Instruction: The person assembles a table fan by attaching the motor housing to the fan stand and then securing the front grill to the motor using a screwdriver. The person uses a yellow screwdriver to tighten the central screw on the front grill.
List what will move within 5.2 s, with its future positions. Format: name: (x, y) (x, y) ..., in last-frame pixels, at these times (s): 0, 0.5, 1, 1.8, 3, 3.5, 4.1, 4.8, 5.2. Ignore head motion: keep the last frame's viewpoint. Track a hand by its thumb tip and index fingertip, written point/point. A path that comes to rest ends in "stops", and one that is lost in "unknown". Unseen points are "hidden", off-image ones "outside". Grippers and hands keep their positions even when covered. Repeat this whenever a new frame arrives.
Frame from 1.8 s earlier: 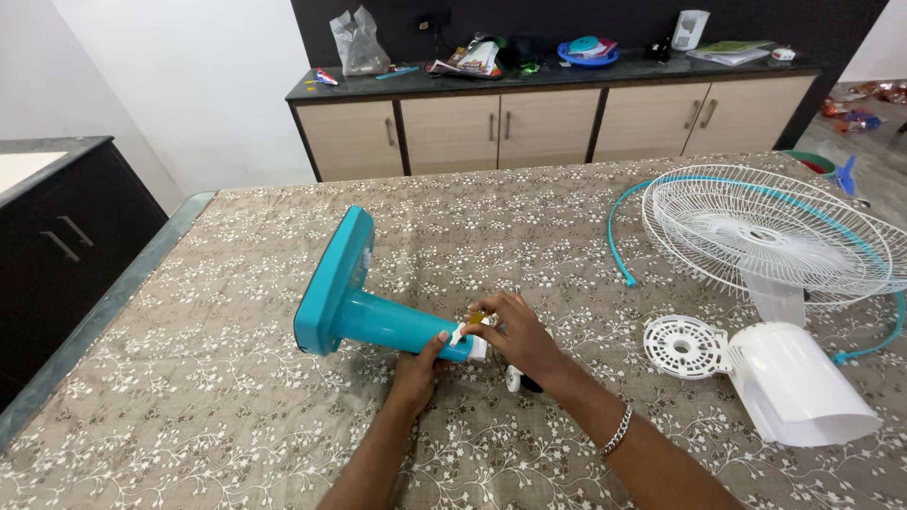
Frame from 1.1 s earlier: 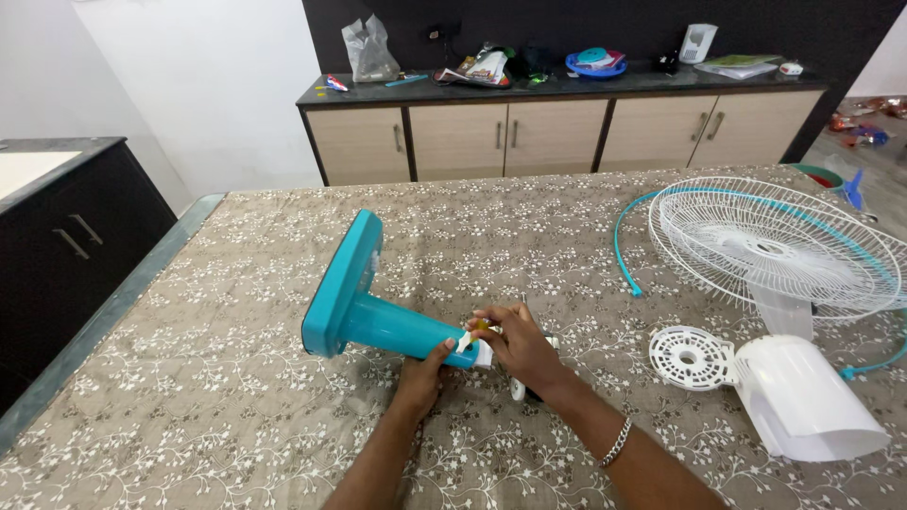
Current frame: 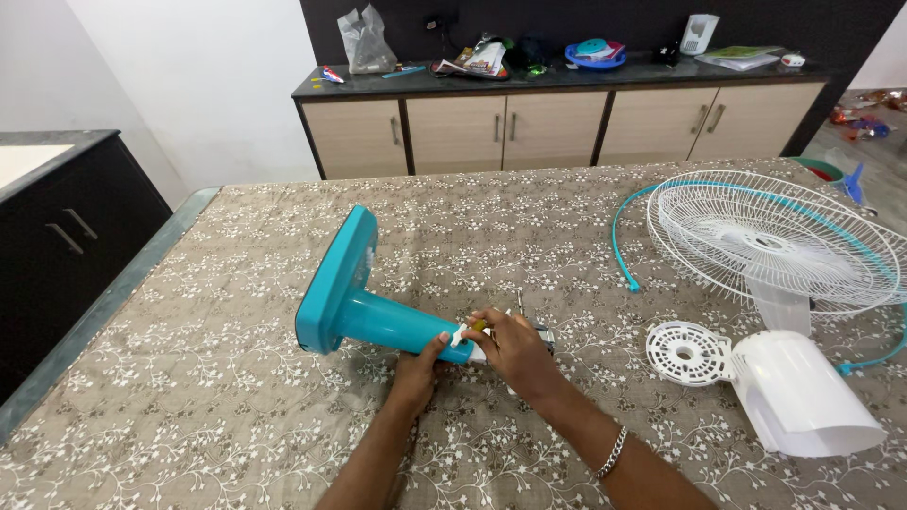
teal fan stand with motor: (367, 316) (368, 317) (364, 318) (357, 338) (357, 315) (342, 312) (336, 325) (351, 325) (359, 323)
yellow screwdriver: (479, 326) (490, 312) (580, 306) hidden hidden (585, 330) stops
left hand: (440, 335)/(441, 334) (441, 338)/(440, 334) (442, 342)/(438, 334) (443, 353)/(441, 339) (419, 311)/(424, 314) (413, 316)/(421, 301) (407, 322)/(412, 312) (450, 346)/(442, 348) (452, 361)/(437, 358)
right hand: (468, 339)/(479, 315) (470, 323)/(485, 303) (569, 305)/(582, 286) (538, 307)/(528, 317) (534, 303)/(528, 294) (520, 316)/(512, 307) (506, 328)/(502, 317) (522, 313)/(522, 305) (523, 305)/(518, 302)

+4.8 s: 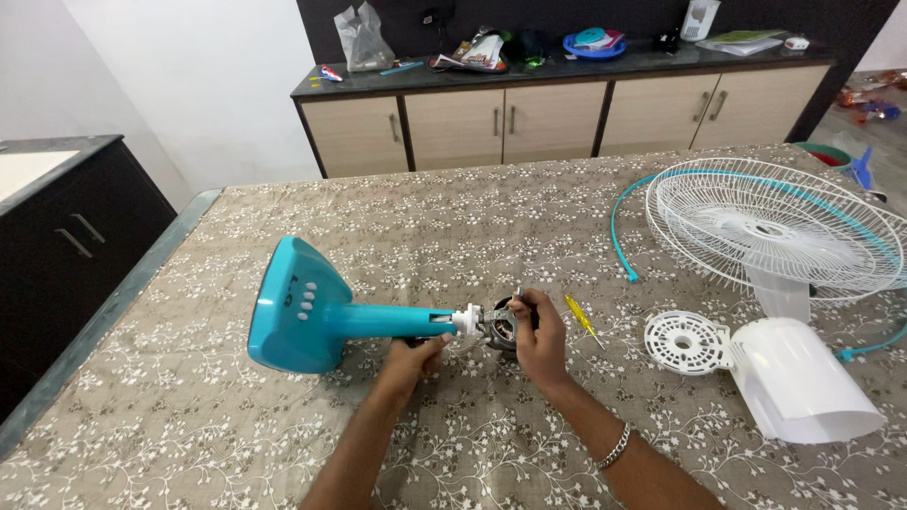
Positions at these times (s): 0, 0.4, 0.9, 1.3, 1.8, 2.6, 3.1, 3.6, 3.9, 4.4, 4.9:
teal fan stand with motor: (349, 320) (357, 318) (361, 311) stops
left hand: (448, 339)/(440, 341) (449, 353)/(434, 351) (432, 350)/(442, 334) (448, 338)/(438, 312) (450, 341)/(428, 318) (425, 333)/(422, 306) (435, 336)/(441, 313) (434, 338)/(427, 309) (443, 341)/(429, 310) (448, 338)/(421, 313) (427, 333)/(408, 335)
right hand: (517, 304)/(517, 297) (517, 297)/(513, 294) (521, 289)/(517, 288) (524, 281)/(519, 286) stops

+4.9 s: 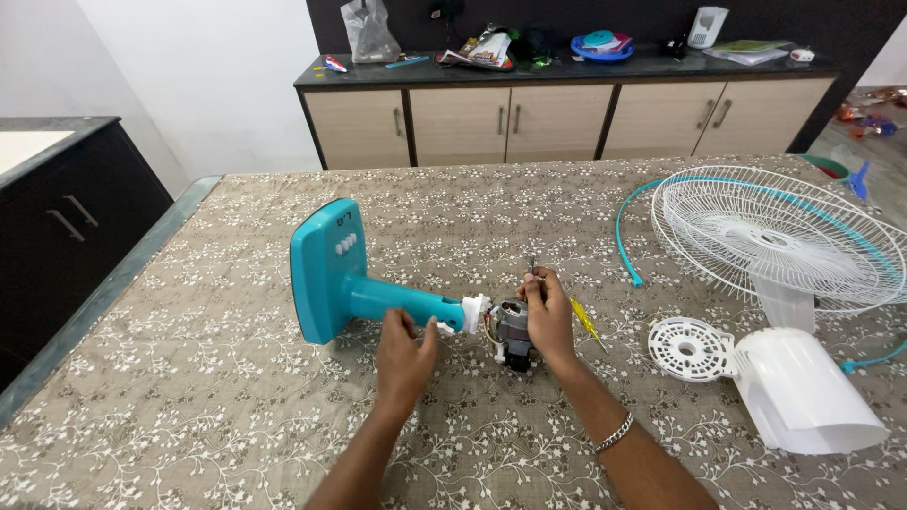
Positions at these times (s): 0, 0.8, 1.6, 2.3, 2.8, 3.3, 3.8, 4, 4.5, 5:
teal fan stand with motor: (367, 297) (355, 310) (339, 301) (341, 298) (338, 305) stops
round white slotted motor cover: (687, 348) (687, 348) (687, 348) (687, 348) (687, 348) (687, 348) (690, 346) (698, 333) (553, 304) (502, 333)
left hand: (431, 328)/(411, 329) (404, 306)/(418, 308) (383, 300)/(393, 301) (486, 345)/(476, 284) (503, 344)/(485, 285) (505, 351)/(482, 289) (507, 348)/(484, 288) (508, 349)/(484, 289) (508, 351)/(485, 290) (487, 338)/(482, 299)
right hand: (528, 278)/(523, 280) (518, 289)/(516, 278) (501, 312)/(495, 300) (500, 314)/(498, 303) (500, 329)/(496, 315) (656, 329)/(664, 290) (685, 350)/(691, 309) (687, 328)/(698, 316) (588, 313)/(579, 311) (529, 328)/(528, 326)

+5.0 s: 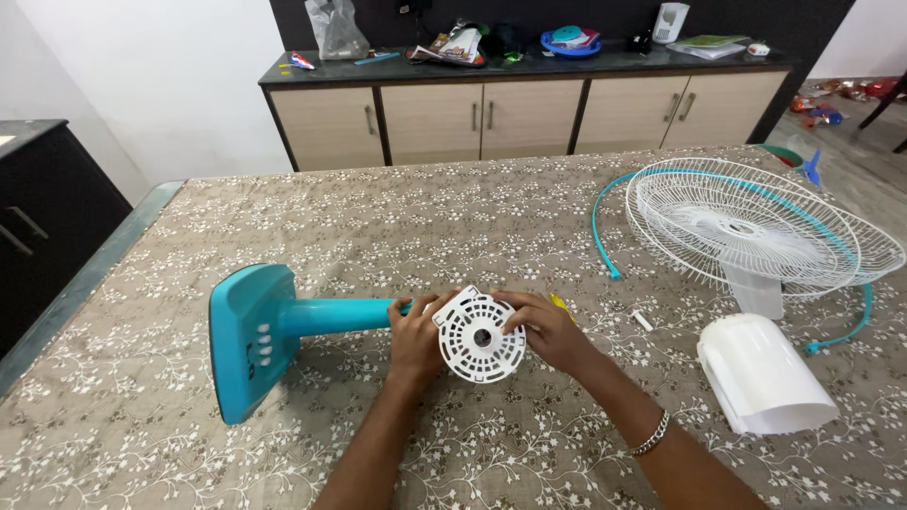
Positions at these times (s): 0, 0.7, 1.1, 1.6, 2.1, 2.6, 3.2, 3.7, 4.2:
teal fan stand with motor: (309, 317) (306, 318) (307, 317) (307, 332) (311, 335) stops
round white slotted motor cover: (482, 337) (483, 325) (473, 320) (478, 311) (484, 313) stops
left hand: (467, 340)/(460, 301) (470, 338)/(458, 299) (471, 349)/(456, 306) (469, 354)/(456, 288) (478, 367)/(483, 281) (492, 364)/(487, 279) (483, 361)/(466, 282) (465, 351)/(471, 295) (490, 366)/(478, 294)
right hand: (509, 329)/(508, 327) (510, 319)/(501, 299) (494, 335)/(495, 297) (484, 314)/(484, 299) (485, 314)/(488, 298) (487, 320)/(484, 309) stops

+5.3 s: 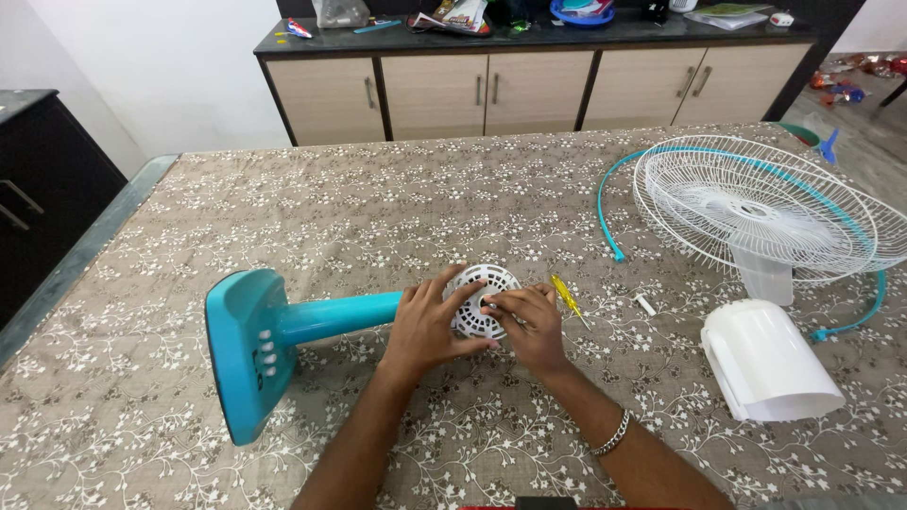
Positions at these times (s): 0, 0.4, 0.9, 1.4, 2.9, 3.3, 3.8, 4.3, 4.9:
left hand: (492, 351)/(477, 284) (488, 325)/(478, 281) (488, 319)/(480, 289) (486, 314)/(483, 289) (488, 313)/(483, 289) (490, 313)/(487, 292) (488, 311)/(487, 294) (484, 309)/(486, 292) (486, 313)/(483, 303)
right hand: (490, 312)/(488, 302) (487, 312)/(487, 300) (488, 311)/(488, 300) (486, 309)/(486, 297) (485, 311)/(490, 301) (486, 314)/(494, 303) (487, 310)/(495, 303) (485, 311)/(496, 302) (529, 277)/(531, 272)

